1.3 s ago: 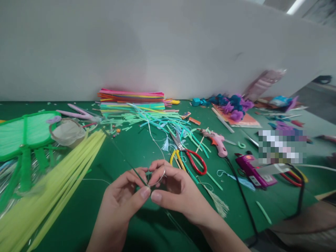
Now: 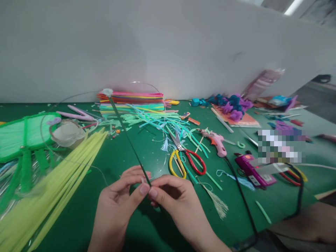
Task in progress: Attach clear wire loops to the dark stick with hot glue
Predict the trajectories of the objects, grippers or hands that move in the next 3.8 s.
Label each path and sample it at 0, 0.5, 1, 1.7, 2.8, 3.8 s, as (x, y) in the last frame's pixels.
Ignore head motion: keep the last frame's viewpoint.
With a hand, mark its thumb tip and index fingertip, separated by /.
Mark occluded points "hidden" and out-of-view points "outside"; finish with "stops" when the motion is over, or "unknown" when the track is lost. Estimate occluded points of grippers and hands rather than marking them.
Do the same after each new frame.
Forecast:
dark stick with clear wire loops: (131, 145) (134, 147) (133, 148) (132, 180) (126, 174) (134, 170)
left hand: (147, 182)/(144, 180) (146, 180)/(148, 181) (139, 181)/(143, 173) (129, 189)/(123, 176) (124, 189)/(126, 190) (115, 202)/(123, 198)
right hand: (143, 198)/(149, 190) (141, 199)/(143, 192) (144, 197)/(144, 195) (139, 192)/(140, 196) (138, 192)/(134, 189) (145, 181)/(144, 183)

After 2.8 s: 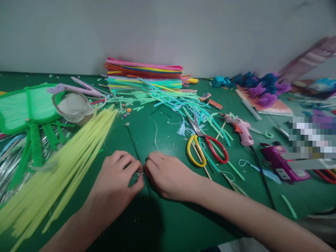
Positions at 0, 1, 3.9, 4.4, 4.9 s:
dark stick with clear wire loops: (138, 155) (146, 153) (146, 150) stops
left hand: (139, 172)/(141, 173) (130, 183)/(137, 180) (139, 154)/(139, 135) (138, 145)/(140, 127) (136, 142)/(141, 128)
right hand: (153, 175)/(149, 172) (162, 165)/(159, 167) unknown

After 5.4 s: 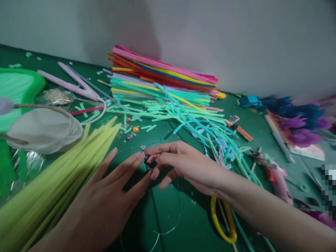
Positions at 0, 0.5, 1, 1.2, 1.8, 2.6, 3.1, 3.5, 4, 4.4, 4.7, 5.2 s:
dark stick with clear wire loops: (152, 195) (152, 195) (151, 191) (152, 193) (154, 199) (153, 201) (154, 207) (154, 212) (156, 216) (156, 219) (157, 222) (158, 222)
left hand: (136, 187)/(155, 173) (148, 216)/(150, 182) (148, 250)/(156, 235) outside/(157, 234) outside/(154, 243) outside/(156, 240) outside outside outside outside outside outside
right hand: (155, 161)/(141, 157) (171, 220)/(168, 214) (183, 239)/(181, 237) (186, 239)/(186, 235) outside/(163, 235) outside/(164, 242) outside/(162, 248) outside/(162, 250) outside/(165, 240) outside/(167, 251) outside/(167, 250) outside

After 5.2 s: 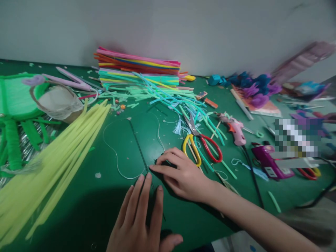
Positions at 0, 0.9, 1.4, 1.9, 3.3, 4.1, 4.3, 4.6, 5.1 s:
pink hot glue gun: (235, 128) (235, 128) (236, 126) hidden (170, 134) (169, 141) stops
left hand: (173, 229)/(163, 190) (184, 203)/(174, 176) (171, 193)/(169, 173) (172, 194)/(169, 173) (187, 193)/(179, 171) stops
right hand: (164, 172)/(151, 168) (209, 141)/(204, 133) (226, 129)/(238, 136) unknown

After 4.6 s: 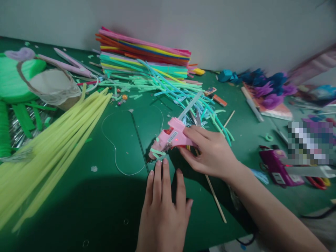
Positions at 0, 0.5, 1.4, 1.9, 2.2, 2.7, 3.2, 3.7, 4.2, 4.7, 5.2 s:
pink hot glue gun: (173, 137) (173, 136) (174, 136) (173, 137) (174, 137) (180, 132) (207, 130) (255, 131) (252, 132) (248, 133) (248, 133)
left hand: (188, 194)/(180, 170) (188, 194)/(181, 170) (188, 194)/(180, 171) (187, 194)/(180, 171) (188, 194)/(180, 171) (190, 195)/(181, 171) (187, 195)/(181, 171) (181, 192)/(183, 170) (184, 194)/(183, 170) (180, 197)/(180, 175) (159, 198)/(165, 181)
right hand: (185, 144)/(179, 136) (185, 144)/(179, 137) (186, 143)/(179, 136) (187, 142)/(180, 135) (185, 143)/(182, 137) (183, 144)/(193, 142) (207, 136)/(212, 145) (254, 136)/(257, 140) unknown

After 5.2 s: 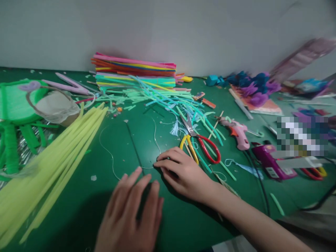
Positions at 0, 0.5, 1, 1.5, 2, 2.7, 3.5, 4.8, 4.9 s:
left hand: (154, 200)/(159, 184) (131, 181)/(134, 175) (131, 180)/(133, 175) (130, 179)/(135, 173) (131, 178)/(137, 173) (130, 179)/(137, 174) stops
right hand: (163, 169)/(153, 166) (155, 165)/(152, 167) (154, 168)/(150, 167) (160, 169)/(148, 169) stops

